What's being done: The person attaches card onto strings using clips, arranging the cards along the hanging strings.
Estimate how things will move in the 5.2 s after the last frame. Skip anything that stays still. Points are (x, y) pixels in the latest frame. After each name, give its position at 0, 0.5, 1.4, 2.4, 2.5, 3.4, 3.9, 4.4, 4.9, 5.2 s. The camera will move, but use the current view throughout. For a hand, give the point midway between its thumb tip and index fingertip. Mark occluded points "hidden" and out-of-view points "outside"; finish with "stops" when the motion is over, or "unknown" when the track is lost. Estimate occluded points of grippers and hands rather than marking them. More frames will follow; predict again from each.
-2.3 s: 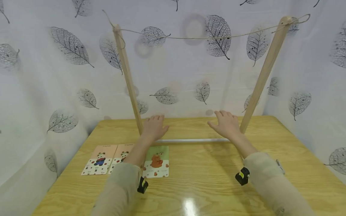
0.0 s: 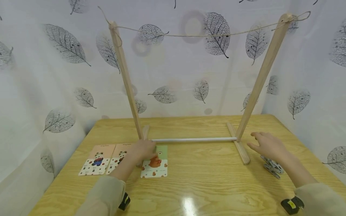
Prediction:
green card with orange bear: (155, 161) (155, 161) (157, 161) (158, 161) (158, 160) (159, 153) (161, 146) (161, 140) (164, 138) (165, 137)
gray clothespin: (267, 160) (267, 160) (267, 160) (267, 157) (267, 157) (260, 144) (251, 143) (241, 137) (228, 131) (219, 128)
left hand: (155, 153) (157, 150) (153, 151) (154, 150) (154, 149) (157, 138) (158, 132) (156, 127) (158, 124) (159, 123)
right hand: (249, 140) (258, 146) (265, 154) (265, 153) (265, 153) (259, 143) (249, 143) (243, 137) (228, 131) (220, 127)

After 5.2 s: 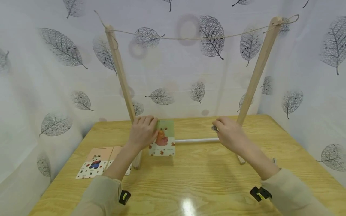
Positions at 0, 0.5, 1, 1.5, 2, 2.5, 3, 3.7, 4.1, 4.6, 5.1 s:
green card with orange bear: (162, 138) (163, 137) (162, 124) (162, 114) (158, 102) (155, 92) (154, 85) (153, 77) (152, 75) stops
gray clothespin: (215, 128) (206, 125) (194, 113) (185, 104) (176, 95) (169, 80) (166, 70) (160, 54) (164, 45) (171, 41) (172, 41)
left hand: (156, 125) (158, 123) (156, 111) (153, 100) (149, 87) (147, 76) (143, 67) (142, 58) (140, 56) stops
right hand: (216, 127) (206, 124) (194, 113) (185, 103) (178, 92) (171, 77) (168, 65) (158, 51) (162, 43) (171, 38) (171, 36)

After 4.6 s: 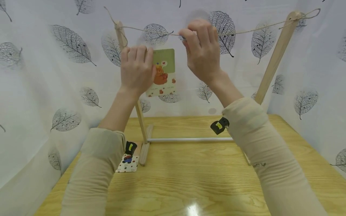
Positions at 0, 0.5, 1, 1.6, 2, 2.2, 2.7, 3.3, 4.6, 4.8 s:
green card with orange bear: (161, 73) (160, 73) (160, 72) (158, 70) (156, 67) (156, 67) (155, 67) (158, 66) (156, 70) (156, 71)
gray clothespin: (182, 38) (183, 38) (177, 40) (168, 44) (161, 43) (158, 44) (157, 45) (154, 44) (156, 42) (155, 41)
left hand: (150, 54) (148, 53) (150, 52) (148, 49) (146, 48) (145, 46) (143, 46) (147, 45) (146, 50) (146, 51)
right hand: (182, 35) (182, 33) (175, 35) (166, 40) (162, 41) (159, 41) (158, 41) (154, 40) (156, 33) (157, 33)

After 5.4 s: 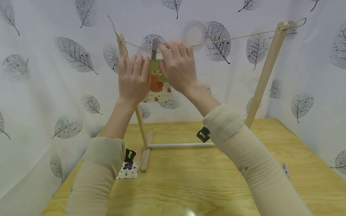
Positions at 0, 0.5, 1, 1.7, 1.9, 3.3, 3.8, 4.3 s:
left hand: (147, 63) (143, 77) (146, 88) (137, 99) (135, 104) (124, 130) (124, 139) (128, 145)
right hand: (162, 51) (169, 69) (184, 87) (208, 103) (215, 106) (261, 126) (271, 134) (273, 139)

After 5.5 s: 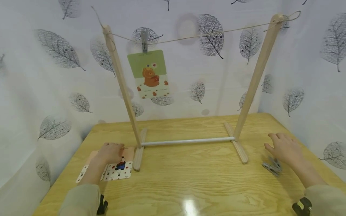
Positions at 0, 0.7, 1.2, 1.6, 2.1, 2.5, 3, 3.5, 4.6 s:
peach card with panda: (120, 164) (121, 163) (120, 162) (118, 157) (117, 154) (117, 153) (120, 150) (123, 148) (134, 144)
gray clothespin: (275, 164) (276, 164) (274, 163) (275, 155) (271, 144) (269, 140) (264, 136) (259, 133) (252, 130)
left hand: (123, 150) (121, 153) (119, 149) (116, 144) (113, 141) (112, 140) (114, 137) (116, 135) (127, 129)
right hand: (267, 141) (269, 151) (273, 156) (275, 154) (272, 142) (270, 138) (266, 135) (259, 131) (254, 128)

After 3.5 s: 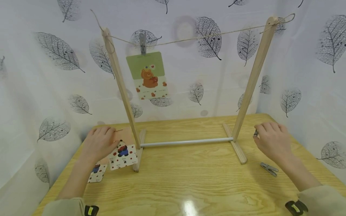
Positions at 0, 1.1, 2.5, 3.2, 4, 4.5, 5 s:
peach card with panda: (122, 149) (133, 144) (151, 133) (161, 127) (169, 119) (172, 112) (176, 106)
gray clothespin: (256, 133) (249, 130) (236, 126) (230, 123) (224, 113) (222, 108) (223, 102)
left hand: (115, 136) (126, 129) (145, 118) (155, 112) (163, 104) (166, 96) (170, 89)
right hand: (257, 131) (251, 128) (238, 125) (232, 121) (226, 111) (224, 107) (224, 100)

